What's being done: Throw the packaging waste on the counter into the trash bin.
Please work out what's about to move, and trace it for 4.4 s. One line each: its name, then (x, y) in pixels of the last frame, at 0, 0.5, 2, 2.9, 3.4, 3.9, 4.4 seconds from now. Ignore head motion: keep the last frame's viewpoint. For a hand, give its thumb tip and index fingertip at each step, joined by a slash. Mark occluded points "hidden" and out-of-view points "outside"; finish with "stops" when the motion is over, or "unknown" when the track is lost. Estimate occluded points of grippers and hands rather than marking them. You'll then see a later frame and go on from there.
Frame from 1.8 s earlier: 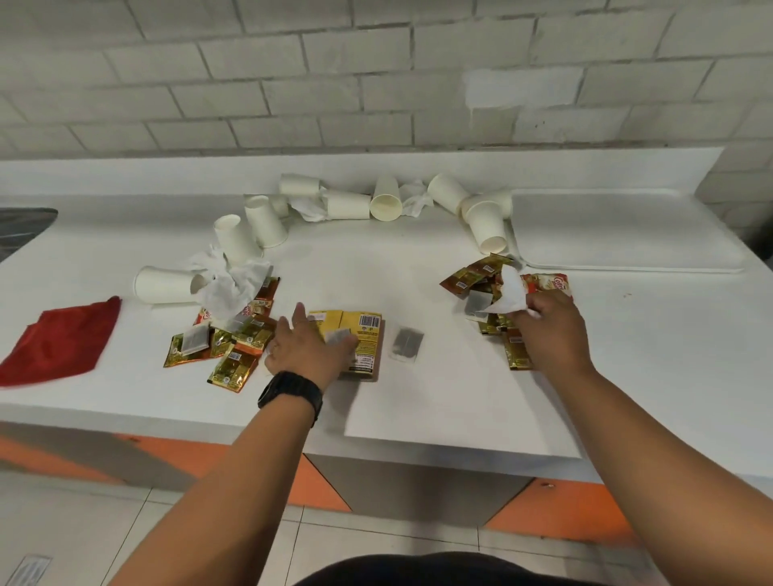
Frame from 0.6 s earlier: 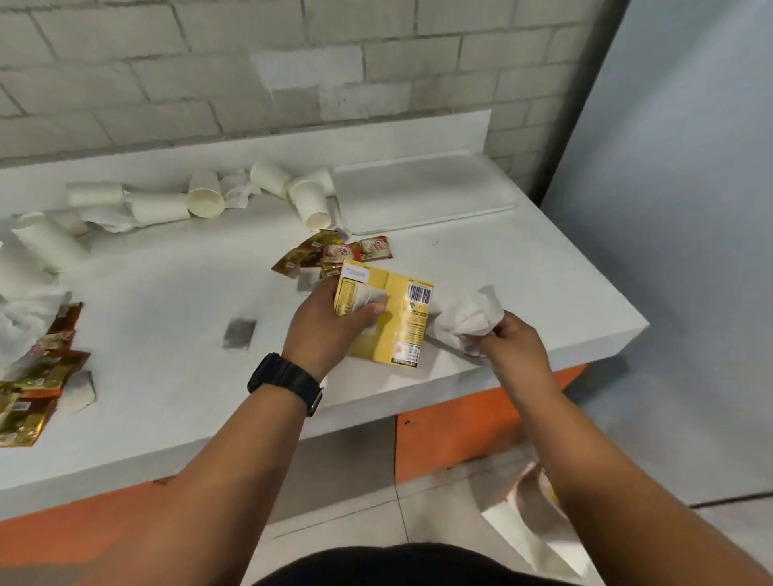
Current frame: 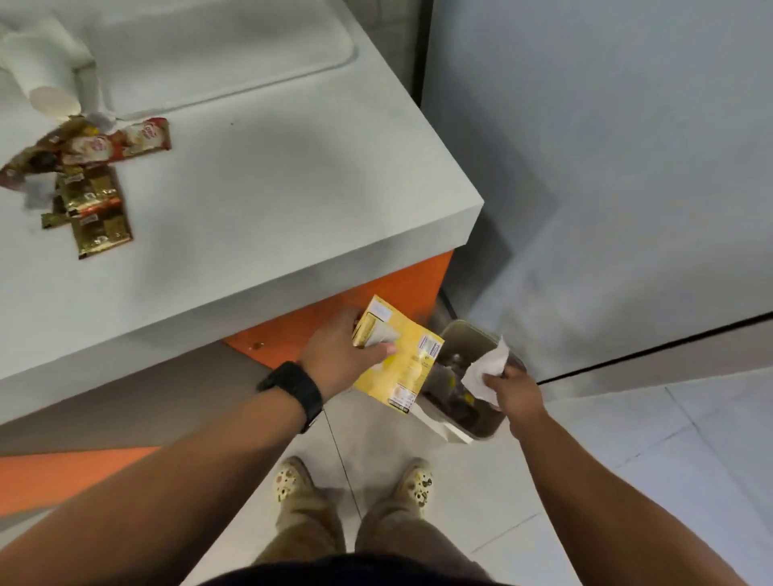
flattened yellow tea box: (396, 353) (461, 373) hidden hidden hidden hidden hidden
gold sachet strip: (94, 209) (94, 209) (94, 209) (115, 214) (137, 225) (151, 232) (200, 225)
gold sachet strip: (42, 151) (42, 151) (42, 151) (42, 151) (62, 129) (68, 132) (67, 108)
left hand: (396, 344)/(378, 319) (472, 375)/(434, 349) outside outside outside/(2, 133) (46, 154)/(34, 160) (9, 117)/(21, 131)
right hand: (479, 378)/(485, 373) (507, 396)/(515, 394) (178, 217)/(184, 226) (85, 213)/(120, 179) (125, 214)/(127, 196) (140, 218)/(142, 202) (199, 209)/(199, 188)

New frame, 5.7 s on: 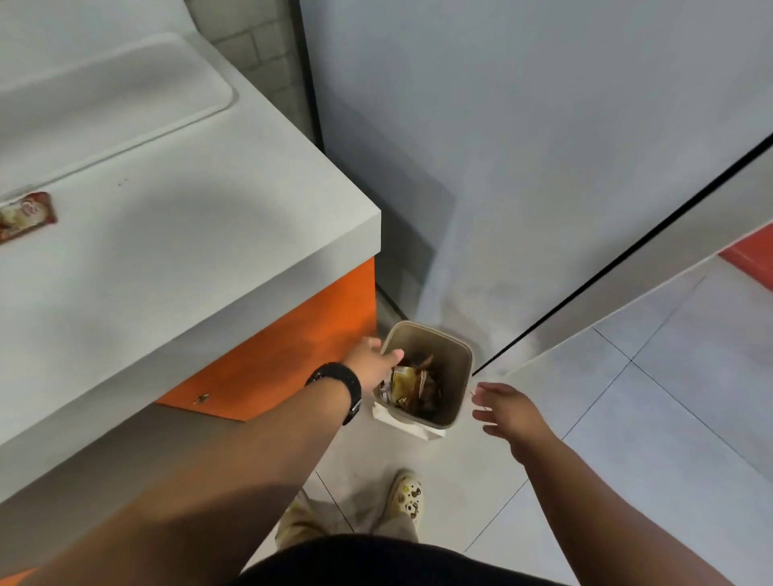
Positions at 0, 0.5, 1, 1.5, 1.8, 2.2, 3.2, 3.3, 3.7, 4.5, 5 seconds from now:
red and white creamer sachet strip: (22, 216) (22, 216) (22, 216) (22, 216) (22, 216) (22, 216) (70, 277) (95, 286) (219, 325) hidden hidden
gold and red creamer sachet: outside outside outside outside outside outside outside outside (89, 291) (374, 313) hidden
left hand: (403, 349)/(383, 340) (361, 339)/(350, 327) (211, 304)/(213, 293) outside outside outside outside outside (29, 287)/(37, 280) (344, 297)/(349, 289) (389, 335)/(383, 320)
right hand: (476, 393)/(475, 387) (432, 356)/(427, 356) (280, 310)/(269, 313) (88, 291)/(81, 292) (34, 283)/(22, 286) outside (7, 343)/(67, 288) (37, 372)/(87, 299) (219, 331)/(211, 332) (444, 357)/(441, 363) (472, 373)/(468, 374)

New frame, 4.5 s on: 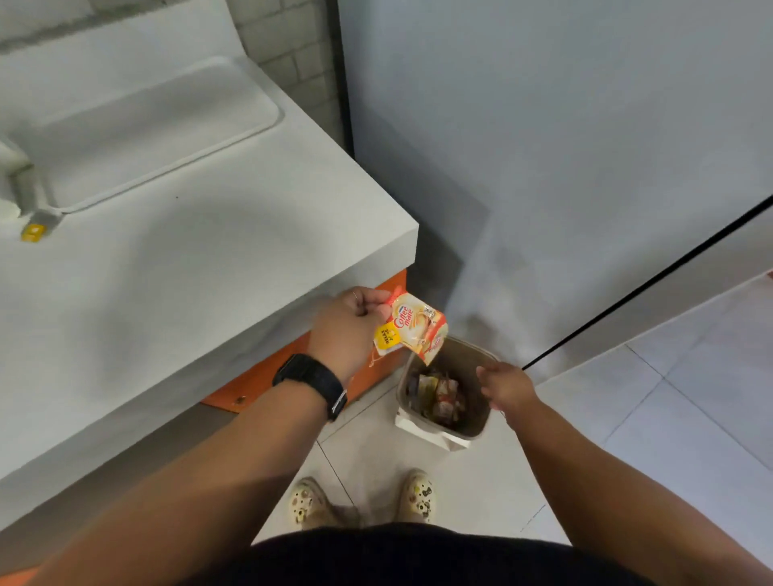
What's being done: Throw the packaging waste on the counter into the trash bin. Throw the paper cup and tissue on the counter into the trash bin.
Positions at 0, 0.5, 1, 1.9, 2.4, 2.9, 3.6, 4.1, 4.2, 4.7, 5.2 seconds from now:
tea bag with yellow tag: (39, 227) (39, 227) (39, 227) (39, 227) (39, 227) (46, 235) (110, 243) (381, 268) (429, 307) hidden hidden
white paper cup: (6, 193) (6, 193) (6, 193) (6, 193) outside (20, 184) (43, 234) (288, 273) (338, 299) (426, 353) (450, 396)
left hand: (386, 308)/(391, 301) (424, 346)/(417, 330) (364, 305)/(370, 300) outside outside outside outside (260, 254)/(235, 210) (320, 283)/(302, 237) (434, 340)/(419, 318) (420, 333)/(399, 307)
right hand: (476, 369)/(474, 375) (505, 387)/(501, 387) (407, 318)/(401, 324) (110, 262)/(111, 266) (21, 238)/(26, 230) (18, 244)/(16, 218) (99, 231)/(93, 242) (380, 264)/(372, 276) (427, 304)/(424, 311) (484, 374)/(481, 374) (464, 355)/(461, 356)

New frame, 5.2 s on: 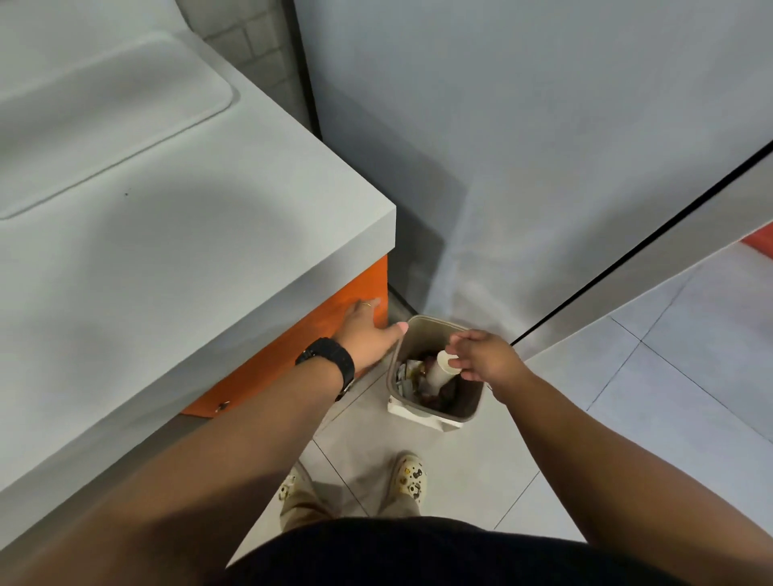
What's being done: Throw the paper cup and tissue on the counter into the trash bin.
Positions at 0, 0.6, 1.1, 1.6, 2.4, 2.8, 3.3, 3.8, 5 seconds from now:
white paper cup: outside outside outside outside outside outside outside (221, 239) hidden
white paper cup: outside outside outside outside outside outside outside (256, 261) hidden
left hand: (404, 320)/(380, 295) (255, 293)/(259, 285) (14, 299)/(26, 287) outside outside outside outside (194, 230)/(168, 221) (394, 327)/(377, 291)
right hand: (451, 339)/(448, 340) (316, 280)/(305, 287) (115, 269)/(111, 278) outside outside outside outside (261, 228)/(281, 232) (473, 345)/(476, 351)

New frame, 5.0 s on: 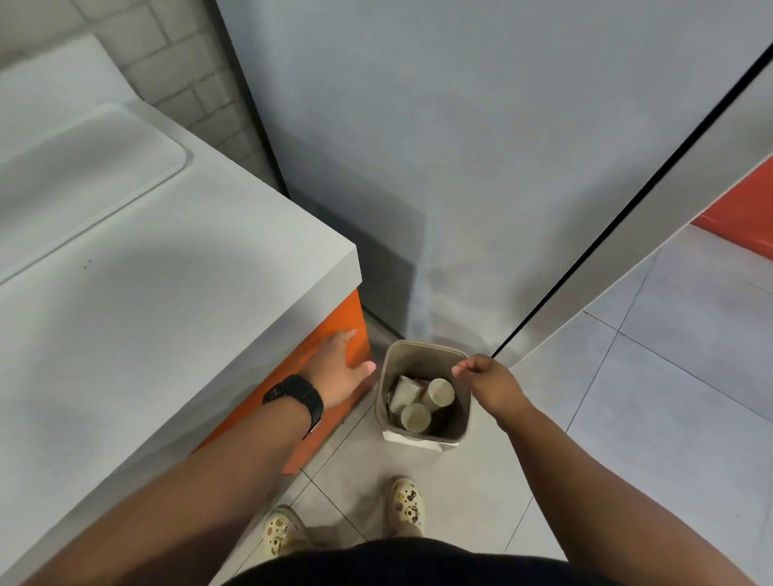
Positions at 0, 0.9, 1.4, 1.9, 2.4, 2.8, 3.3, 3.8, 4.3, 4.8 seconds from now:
gold sachet strip: outside outside outside outside outside outside outside outside outside (141, 468)
left hand: (374, 361)/(355, 327) (182, 430)/(180, 397) outside outside outside outside outside outside unknown
right hand: (455, 369)/(457, 374) (203, 373)/(201, 381) outside outside outside outside outside outside outside (157, 489)/(154, 471)

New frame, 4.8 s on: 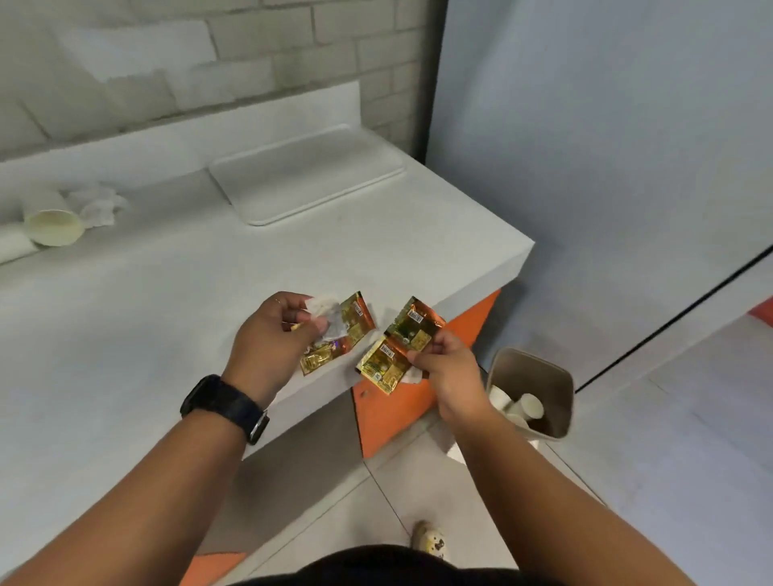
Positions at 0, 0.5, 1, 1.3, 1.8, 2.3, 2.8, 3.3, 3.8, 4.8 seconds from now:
gold sachet strip: (400, 344) (553, 362) hidden hidden hidden hidden hidden hidden hidden hidden
gold sachet strip with tea bag: (335, 331) (489, 342) (533, 361) (554, 376) hidden hidden hidden hidden hidden hidden
left hand: (325, 318)/(316, 305) (488, 333)/(481, 324) (530, 351)/(530, 341) (538, 351)/(527, 335) (507, 341)/(496, 325) (412, 313)/(415, 307) (190, 354)/(192, 345) outside outside outside
right hand: (407, 362)/(413, 346) (559, 375)/(563, 370) (582, 415)/(576, 411) (592, 414)/(585, 409) (552, 374)/(547, 368) (440, 307)/(437, 309) (260, 327)/(256, 332) (85, 393)/(80, 397) (15, 408)/(6, 411) outside

